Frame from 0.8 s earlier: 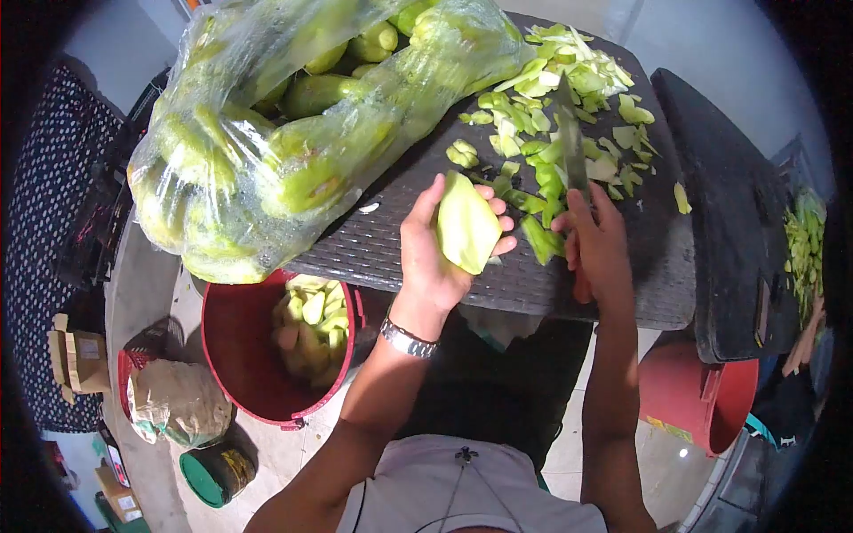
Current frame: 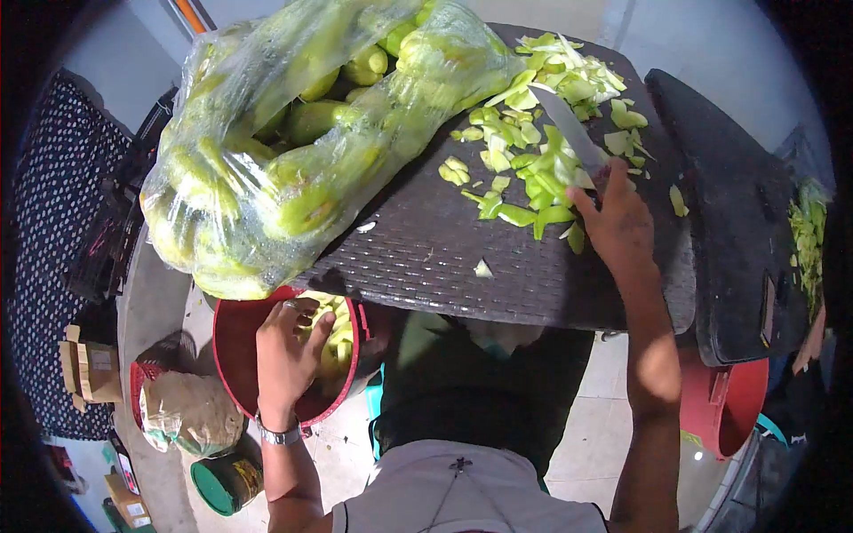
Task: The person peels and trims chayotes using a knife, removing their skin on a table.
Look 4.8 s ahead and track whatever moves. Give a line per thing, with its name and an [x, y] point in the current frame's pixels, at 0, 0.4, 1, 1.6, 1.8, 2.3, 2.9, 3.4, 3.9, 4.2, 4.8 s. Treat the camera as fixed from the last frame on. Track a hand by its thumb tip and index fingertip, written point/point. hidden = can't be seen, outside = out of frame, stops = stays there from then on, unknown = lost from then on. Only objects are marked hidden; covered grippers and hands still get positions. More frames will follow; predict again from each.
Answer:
large kitchen knife with orange handle: [581, 147] [498, 282] [580, 195] [625, 234] [649, 165] [631, 229] [624, 239] [631, 234] [599, 244] [538, 274] [532, 274]
whole green chayote: hidden hidden hidden hidden hidden hidden hidden [268, 14] [553, 243] [561, 235] [560, 234]
pile of green chayote peels: [549, 153] [555, 143] [556, 133] [564, 105] [568, 102] [581, 103] stops
left hand: [332, 317]/[317, 307] [405, 329]/[397, 313] [413, 322]/[407, 315] [297, 309]/[298, 305] [289, 150]/[299, 128] [364, 166]/[328, 154] [346, 174]/[318, 149] [175, 5]/outside [567, 275]/[558, 217] [582, 270]/[558, 218] [573, 265]/[554, 224]
right hand: [567, 199]/[613, 165] [519, 319]/[550, 259] [599, 220]/[619, 205] [647, 255]/[665, 249] [653, 196]/[668, 194] [627, 263]/[626, 253] [618, 272]/[615, 262] [625, 273]/[609, 265] [587, 290]/[609, 265] [548, 333]/[605, 210] [555, 319]/[594, 207]

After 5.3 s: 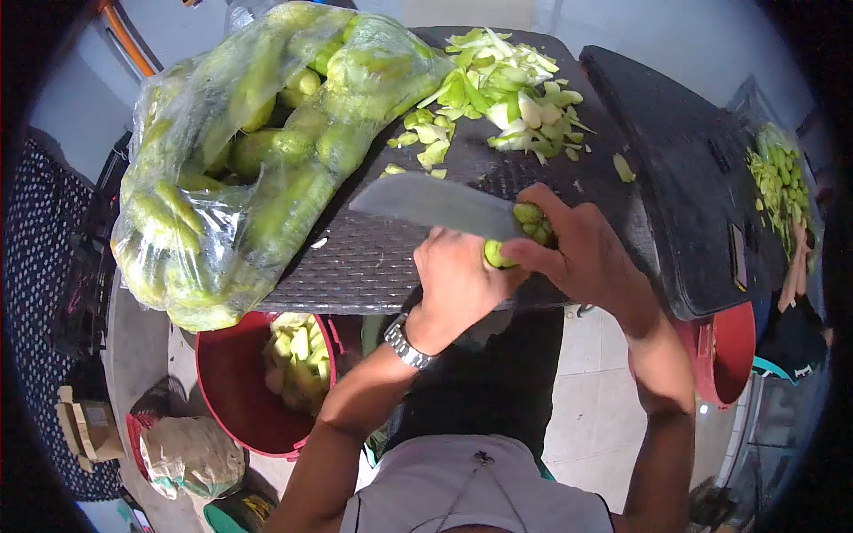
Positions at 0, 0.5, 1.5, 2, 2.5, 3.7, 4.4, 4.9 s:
large kitchen knife with orange handle: [469, 213] [543, 150] [477, 209] [444, 276] [467, 236] [450, 278] [475, 255] [509, 156]
whole green chayote: [507, 243] [491, 249] [414, 243] [445, 237] [440, 241] [454, 233] [450, 243] [440, 215]
left hand: [517, 260]/[504, 226] [513, 262]/[480, 215] [421, 289]/[379, 230] [470, 300]/[421, 209] [462, 293]/[438, 208] [466, 314]/[444, 202] [461, 297]/[435, 206] [431, 234]/[442, 184]
right hand: [503, 259]/[516, 189] [541, 136]/[536, 159] [453, 244]/[443, 245] [469, 313]/[512, 272] [488, 273]/[526, 240] [480, 310]/[528, 262] [512, 266]/[526, 228] [529, 178]/[505, 224]

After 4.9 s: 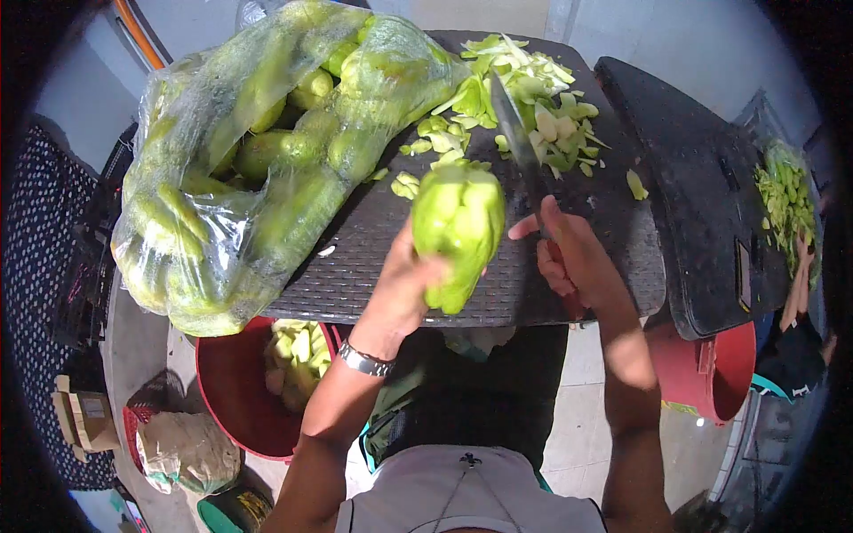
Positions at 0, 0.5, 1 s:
large kitchen knife with orange handle: [528, 173] [570, 236] [574, 185]
whole green chayote: [457, 233] [446, 245] [458, 280]
left hand: [448, 255]/[459, 199] [396, 224]/[443, 208] [465, 329]/[478, 249]
right hand: [548, 197]/[520, 242] [471, 312]/[501, 250] [530, 261]/[545, 229]

